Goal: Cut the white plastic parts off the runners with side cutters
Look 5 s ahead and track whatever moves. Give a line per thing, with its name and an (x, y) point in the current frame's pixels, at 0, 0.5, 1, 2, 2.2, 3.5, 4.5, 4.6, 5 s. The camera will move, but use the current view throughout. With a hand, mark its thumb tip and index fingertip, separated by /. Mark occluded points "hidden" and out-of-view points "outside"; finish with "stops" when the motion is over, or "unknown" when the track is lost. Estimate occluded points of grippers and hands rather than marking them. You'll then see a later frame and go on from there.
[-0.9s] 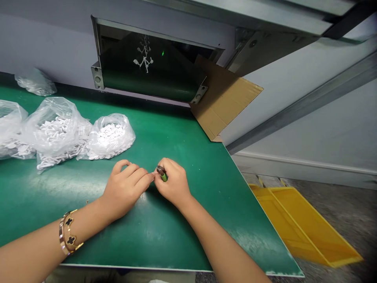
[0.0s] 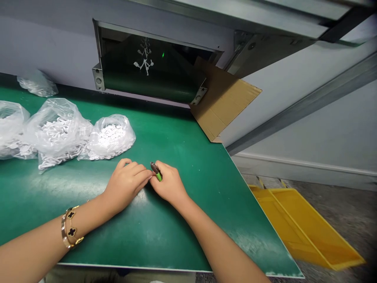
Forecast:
green-handled side cutters: (157, 171) (159, 168) (155, 171) (154, 172) (156, 171) (159, 134) (157, 165) (167, 166) (155, 172)
white plastic runner: (144, 64) (144, 64) (144, 64) (144, 64) (144, 64) (144, 64) (145, 150) (146, 153) (139, 149)
left hand: (148, 176)/(150, 177) (147, 175)/(149, 178) (149, 177)/(147, 180) (149, 178)/(148, 182) (149, 177)/(147, 180) (142, 161)/(141, 174) (135, 157)/(134, 160) (130, 155)/(130, 159) (123, 149)/(121, 161)
right hand: (154, 175)/(158, 177) (156, 173)/(158, 176) (154, 177)/(159, 178) (153, 178)/(158, 179) (153, 177)/(158, 178) (155, 137)/(150, 131) (157, 172)/(146, 163) (161, 167)/(154, 158) (153, 179)/(158, 172)

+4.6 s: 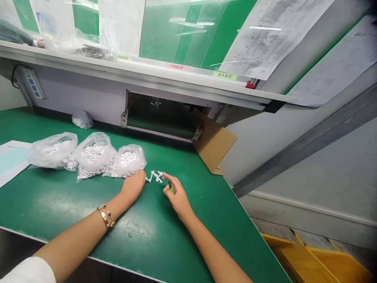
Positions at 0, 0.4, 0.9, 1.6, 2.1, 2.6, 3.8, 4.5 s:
green-handled side cutters: (171, 187) (162, 192) (158, 200) (158, 201) (159, 202) (159, 202) (167, 195) (177, 184)
white plastic runner: (155, 176) (150, 172) (161, 182) (161, 182) (162, 184) (162, 188) (155, 180) (164, 196)
left hand: (143, 176)/(143, 180) (139, 169)/(137, 179) (147, 178)/(144, 189) (146, 178)/(144, 189) (148, 180)/(144, 190) (147, 181)/(143, 190) (152, 184)/(148, 195) (144, 174)/(146, 180)
right hand: (167, 188)/(161, 180) (160, 198)/(164, 193) (154, 201)/(159, 197) (155, 200)/(160, 195) (157, 202)/(160, 200) (158, 203)/(160, 204) (162, 193)/(157, 188) (167, 188)/(168, 188)

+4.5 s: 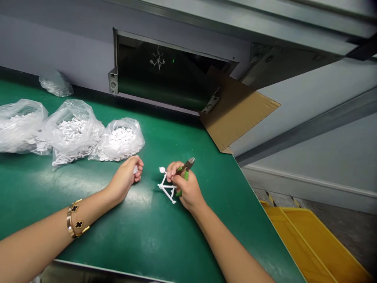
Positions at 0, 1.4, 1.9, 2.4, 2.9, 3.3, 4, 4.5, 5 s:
green-handled side cutters: (185, 170) (163, 188) (161, 186) (167, 178) (176, 180) (160, 180) (166, 189) (163, 185) (192, 174)
white plastic runner: (167, 186) (155, 194) (152, 190) (143, 164) (143, 164) (143, 164) (151, 172) (159, 171) (157, 156)
left hand: (140, 158)/(142, 166) (151, 167)/(146, 181) (151, 167)/(146, 183) (150, 165)/(144, 178) (160, 179)/(154, 193) (131, 149)/(134, 152) (145, 160)/(137, 169) (152, 179)/(145, 180) (146, 164)/(143, 175)
right hand: (170, 175)/(172, 175) (159, 190)/(162, 188) (161, 191)/(162, 188) (167, 182)/(166, 183) (161, 179)/(164, 185) (161, 180)/(158, 179) (172, 178)/(167, 182) (168, 182)/(161, 183) (179, 175)/(183, 177)

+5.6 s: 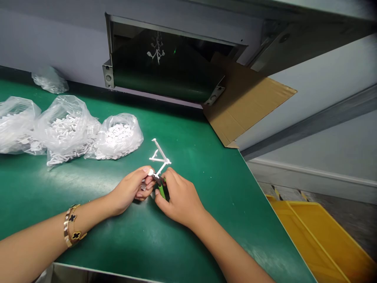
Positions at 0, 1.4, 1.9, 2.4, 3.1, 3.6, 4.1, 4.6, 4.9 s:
green-handled side cutters: (160, 186) (159, 179) (157, 181) (155, 184) (156, 181) (157, 179) (168, 161) (166, 152) (165, 146)
white plastic runner: (162, 160) (150, 176) (150, 176) (150, 176) outside hidden hidden hidden hidden
left hand: (150, 169)/(147, 183) (116, 133)/(110, 138) (54, 98)/(59, 105) (30, 103)/(41, 104) outside outside (146, 166)/(150, 169) (149, 170)/(151, 171) unknown

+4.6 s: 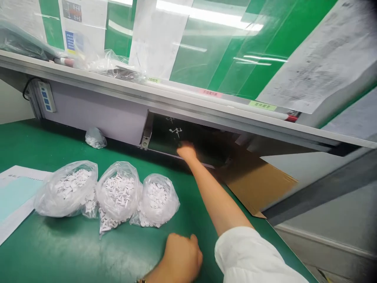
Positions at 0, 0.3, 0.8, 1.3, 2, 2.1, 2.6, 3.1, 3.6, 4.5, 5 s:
green-handled side cutters: (206, 222) (204, 215) (200, 205) (223, 260) (209, 266) (210, 266) (212, 270) (210, 265) (226, 269) (194, 201) (218, 239)
white plastic runner: (176, 131) (176, 131) (186, 178) (183, 216) (209, 234) (210, 234) (211, 242) (210, 234) (210, 234) (190, 202) (201, 239)
right hand: (177, 149)/(178, 147) (172, 136)/(175, 134) (202, 207)/(192, 194) (218, 254)/(209, 242) (206, 268)/(210, 264) (207, 268)/(209, 263) (214, 271)/(209, 264) (215, 276)/(215, 276) (209, 259)/(208, 265) (202, 207)/(194, 198) (206, 237)/(203, 235)

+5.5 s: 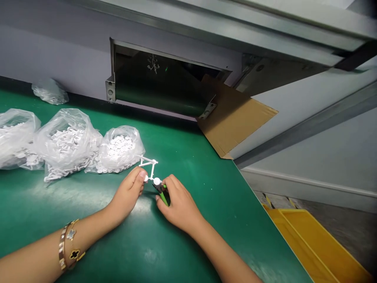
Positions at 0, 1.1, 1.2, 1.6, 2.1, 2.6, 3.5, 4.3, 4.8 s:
green-handled side cutters: (163, 194) (165, 199) (165, 200) (167, 196) (160, 206) (174, 210) (160, 195) (160, 198) (163, 196)
white plastic runner: (152, 165) (160, 173) (160, 173) (157, 194) (155, 186) (151, 206) (149, 204) (147, 201) (160, 167)
left hand: (145, 171)/(144, 183) (151, 177)/(146, 189) (151, 177)/(146, 189) (145, 176)/(141, 185) (133, 166)/(135, 166) (150, 176)/(146, 192) (148, 175)/(141, 190) (149, 178)/(143, 193) (149, 177)/(139, 189)
right hand: (161, 194)/(162, 192) (165, 199)/(165, 200) (165, 199)/(165, 200) (171, 201)/(171, 201) (162, 203)/(156, 199) (160, 213)/(165, 220) (161, 203)/(161, 197) (163, 204)/(163, 203) (168, 204)/(167, 204)

